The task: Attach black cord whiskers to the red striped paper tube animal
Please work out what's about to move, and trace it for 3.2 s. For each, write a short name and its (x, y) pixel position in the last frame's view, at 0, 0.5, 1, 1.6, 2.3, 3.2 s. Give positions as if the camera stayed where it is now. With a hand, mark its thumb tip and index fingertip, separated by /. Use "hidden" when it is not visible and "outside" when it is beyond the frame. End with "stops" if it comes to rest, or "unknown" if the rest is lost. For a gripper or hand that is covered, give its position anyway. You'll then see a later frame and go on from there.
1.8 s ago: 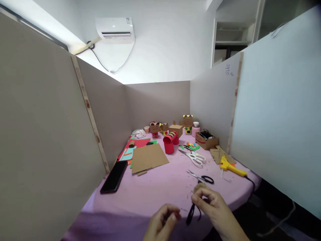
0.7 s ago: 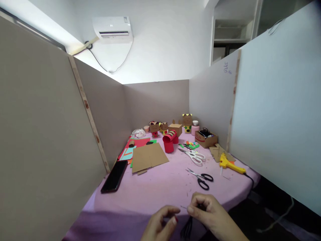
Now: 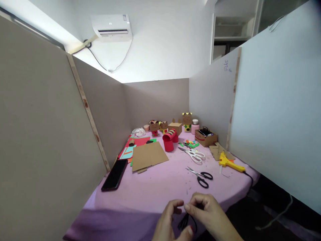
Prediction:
bunch of black cord strips: (186, 219) (188, 215) (185, 213) (186, 216) (186, 216) (179, 219)
right hand: (183, 205)/(190, 215) (184, 200)/(191, 213) (188, 198)/(194, 210) (189, 200)/(183, 209) (186, 206)/(191, 222) unknown

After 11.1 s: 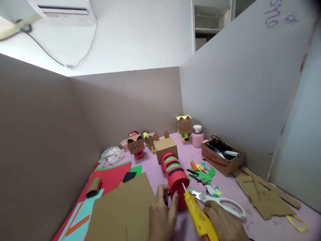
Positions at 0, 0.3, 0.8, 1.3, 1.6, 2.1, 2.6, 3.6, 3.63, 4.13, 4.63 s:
bunch of black cord strips: (167, 197) (168, 199) (170, 204) (171, 208) (174, 212) (177, 236) outside stops
left hand: (175, 194)/(171, 194) (174, 194)/(171, 195) (170, 197)/(170, 197) (167, 205)/(163, 201) (170, 211)/(164, 204) (165, 229)/(170, 227) (170, 197)/(167, 185) (172, 199)/(170, 188) stops
right hand: (208, 226)/(202, 214) (206, 224)/(201, 211) (204, 217)/(200, 209) (204, 216)/(200, 209) (203, 220)/(201, 210) (207, 219)/(200, 213) (206, 211)/(201, 213) stops

